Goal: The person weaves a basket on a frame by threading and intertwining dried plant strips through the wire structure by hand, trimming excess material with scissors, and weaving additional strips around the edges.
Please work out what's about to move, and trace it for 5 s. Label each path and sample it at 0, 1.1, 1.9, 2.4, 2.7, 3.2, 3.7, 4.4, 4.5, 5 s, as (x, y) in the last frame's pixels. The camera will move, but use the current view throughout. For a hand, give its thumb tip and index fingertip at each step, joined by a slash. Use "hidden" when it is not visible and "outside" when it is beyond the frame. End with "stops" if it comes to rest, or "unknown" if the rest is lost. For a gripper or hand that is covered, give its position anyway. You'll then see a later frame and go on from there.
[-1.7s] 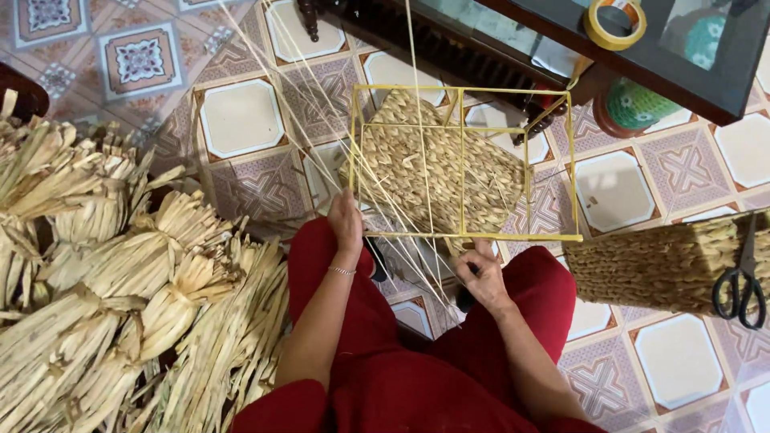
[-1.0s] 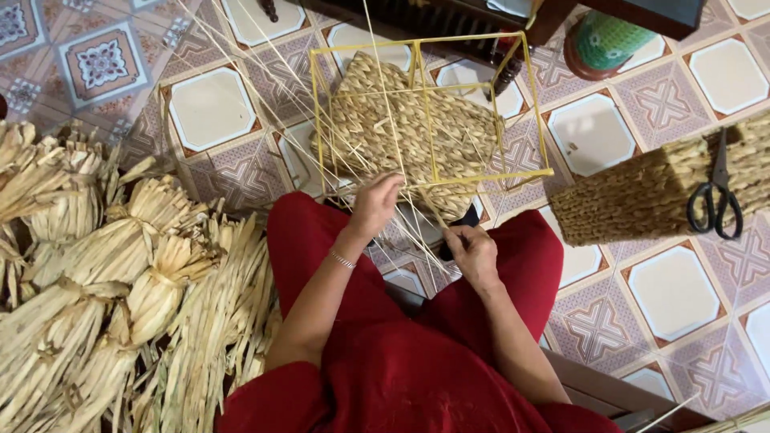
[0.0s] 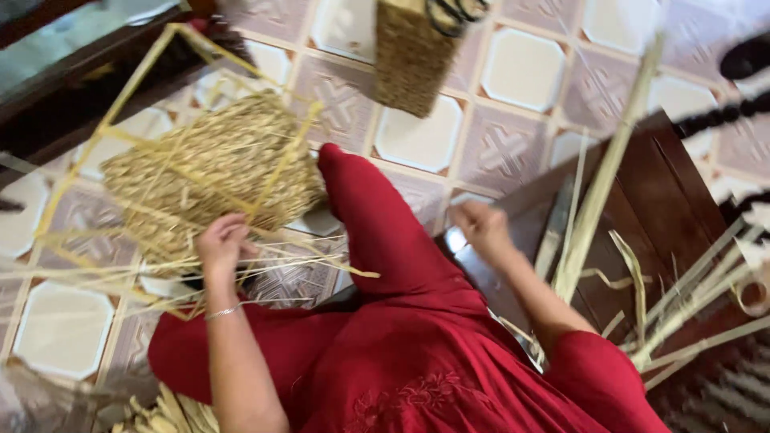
yellow wire basket frame with woven base: (199, 168) (218, 153) (207, 164) (185, 183) (134, 225) (176, 202) (160, 201) (167, 202) (163, 203) (172, 200)
flat dried plant strip: (315, 256) (294, 246) (306, 245) (322, 260) (300, 288) (309, 260) (292, 236) (207, 225) (231, 230) (251, 240)
thin pale stick: hidden (730, 314) (689, 194) (356, 135) (184, 187) (98, 236) (158, 212) (156, 221) (152, 218) (158, 218)
left hand: (246, 228)/(243, 217) (229, 222)/(227, 213) (235, 221)/(232, 211) (257, 223)/(251, 210) (247, 230)/(245, 218) (138, 240)/(142, 235) (213, 234)/(217, 237) (227, 239)/(224, 229) (226, 240)/(226, 231) (230, 240)/(236, 243)
right hand: (454, 218)/(455, 213) (706, 325)/(718, 326) (731, 119)/(721, 111) (345, 122)/(331, 120) (188, 173)/(169, 168) (268, 250)/(268, 242) (247, 230)/(254, 237) (186, 193)/(211, 219) (225, 217)/(245, 228) (253, 252)/(257, 239)

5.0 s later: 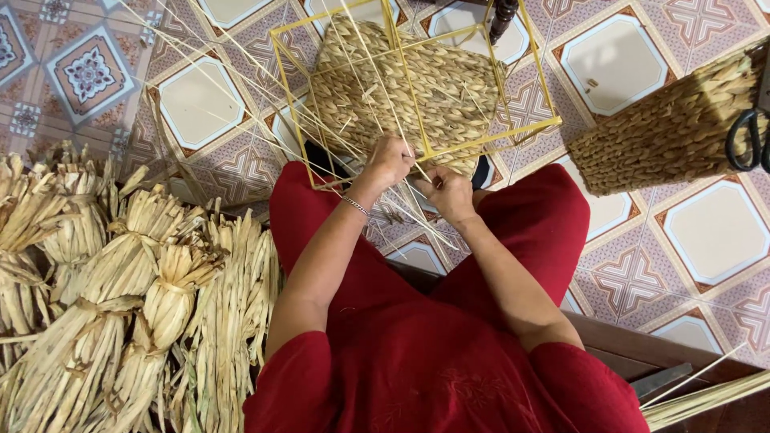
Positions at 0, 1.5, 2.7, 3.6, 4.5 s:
flat dried plant strip: (423, 174) hidden (420, 153) (432, 155) (432, 169)
thin pale stick: (385, 96) (388, 87) (395, 95) (372, 95) (360, 102)
left hand: (408, 159)/(409, 165) (413, 156)/(419, 149) (420, 157)/(421, 142) (420, 157)/(413, 146) (419, 161)/(417, 128)
right hand: (418, 184)/(429, 178) (422, 94)/(412, 121) (424, 100)/(412, 99) (449, 149)/(451, 147) (438, 180)/(440, 175)

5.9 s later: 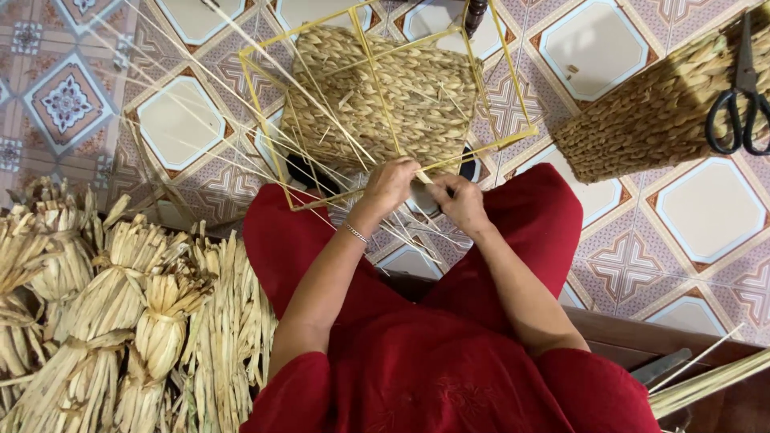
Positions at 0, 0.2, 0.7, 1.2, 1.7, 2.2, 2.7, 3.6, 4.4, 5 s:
yellow wire basket frame with woven base: (383, 99) (381, 103) (387, 105) (412, 105) (424, 108) (430, 109) (440, 114) (388, 111) (389, 101) (392, 99)
flat dried plant strip: (423, 178) (423, 179) (433, 181) (440, 176) (446, 172) (460, 166) hidden hidden (431, 178) (437, 156)
thin pale stick: hidden hidden hidden hidden outside outside (664, 199) (359, 79) (387, 87) (396, 88)
left hand: (406, 177)/(416, 169) (402, 178)/(419, 147) (409, 176)/(418, 177) (413, 181)/(423, 168) (425, 167)/(425, 156) (433, 170)/(434, 151) (520, 222)/(528, 216) (394, 109)/(397, 106) (415, 149)/(418, 143) (420, 151)/(421, 148)
right hand: (430, 188)/(432, 180) (435, 187)/(437, 185) (449, 189)/(455, 188) (637, 320)/(644, 320) (673, 428)/outside outside (665, 211)/(664, 197) (441, 195)/(448, 169) (440, 190)/(440, 190) (448, 165)/(441, 158)

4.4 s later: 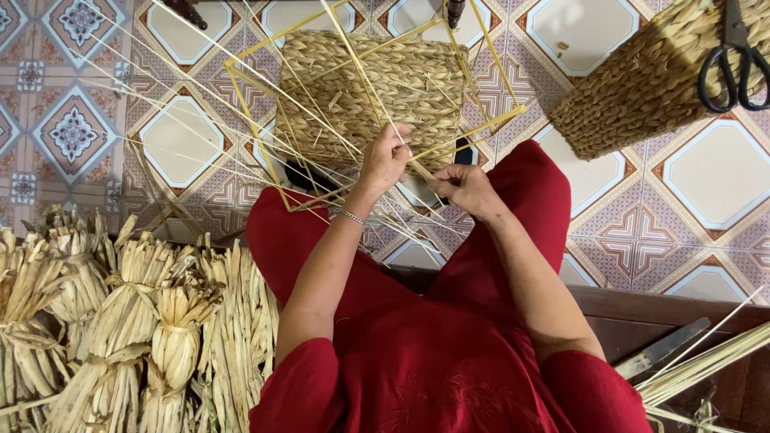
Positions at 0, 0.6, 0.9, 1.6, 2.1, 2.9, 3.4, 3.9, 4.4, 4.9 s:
flat dried plant strip: (422, 172) (426, 150) (423, 153) (421, 167) (413, 174) (411, 174) (420, 165) (418, 157) (428, 166) (419, 155)
thin pale stick: (367, 84) (376, 84) (371, 83) (381, 89) (388, 87) (376, 99) (376, 92) (398, 103) (390, 103) (403, 87)
left hand: (403, 145)/(406, 138) (408, 146)/(408, 143) (417, 161)/(413, 154) (414, 154)/(417, 156) (409, 161)/(414, 158) (412, 154)/(414, 157) (410, 158)/(420, 153) (416, 165)/(420, 153) stops
right hand: (433, 184)/(433, 184) (437, 157)/(430, 151) (437, 135)/(427, 143) (425, 173)/(419, 168) (415, 180)/(421, 175) (412, 184)/(415, 182) (431, 171)/(432, 173) (418, 130)/(436, 123) (438, 174)/(437, 160) (435, 128)/(435, 116)

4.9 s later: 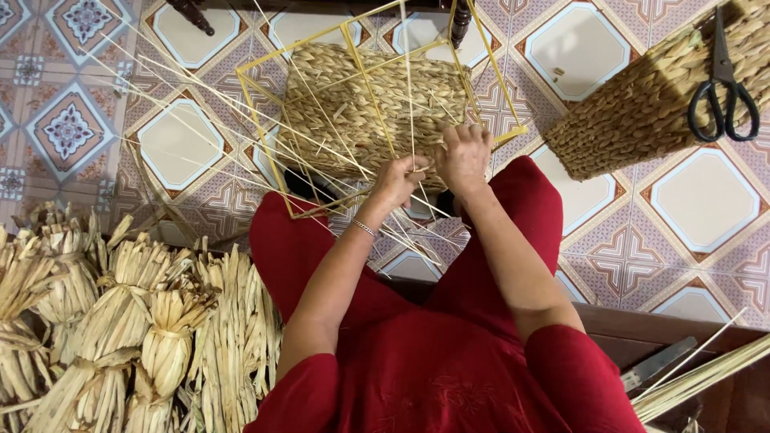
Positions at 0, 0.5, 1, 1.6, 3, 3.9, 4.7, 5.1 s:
yellow wire basket frame with woven base: (379, 108) (387, 102) (406, 122) (407, 126) (406, 112) (396, 127) (384, 125) (387, 125)
thin pale stick: (410, 102) (355, 159) (389, 111) (390, 112) (383, 86) (385, 96) (385, 96) (354, 98)
thin pale stick: hidden hidden hidden outside (581, 338) (432, 246) (393, 101) (405, 99)
left hand: (416, 181)/(427, 166) (433, 174)/(434, 167) (425, 169)/(425, 170) (429, 170)/(429, 170) (430, 159)/(430, 159) (408, 187)/(416, 189) (413, 129)/(418, 128) (419, 143)/(421, 150)
right hand: (440, 143)/(440, 132) (536, 228)/(539, 226) (673, 427)/(676, 425) (659, 422)/(658, 426) (646, 409)/(648, 403) (434, 197)/(428, 198) (429, 184)/(430, 184) (431, 184)/(430, 183)

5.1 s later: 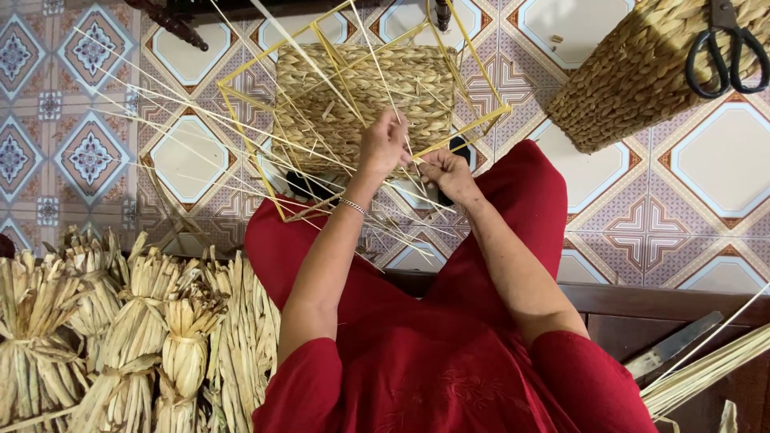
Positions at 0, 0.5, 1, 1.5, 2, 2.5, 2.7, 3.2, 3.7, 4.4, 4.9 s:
yellow wire basket frame with woven base: (363, 108) (357, 104) (356, 104) (358, 108) (359, 111) (357, 110) (355, 109) (348, 109) (330, 114) (315, 139) (338, 138)
thin pale stick: (383, 82) (379, 81) (358, 83) (360, 86) (362, 86) (351, 88) (328, 85) (351, 103) hidden hidden hidden
left hand: (402, 125)/(405, 132) (404, 142)/(409, 147) (412, 152)/(406, 143) (415, 153)/(414, 150) (412, 155)/(411, 152) (411, 154)/(412, 153) (408, 165)/(417, 148) (404, 168)/(409, 149) (424, 163)/(417, 158) (409, 171)/(410, 153) (334, 246)/(328, 239)
right hand: (421, 166)/(421, 164) (422, 159)/(425, 164) (437, 134)/(429, 147) (420, 173)/(416, 166) (418, 176)/(424, 172) (419, 167)/(423, 169) (420, 158)/(424, 159) (413, 151)/(420, 153) (413, 156)/(419, 156) (423, 163)/(422, 158) (440, 156)/(441, 153)

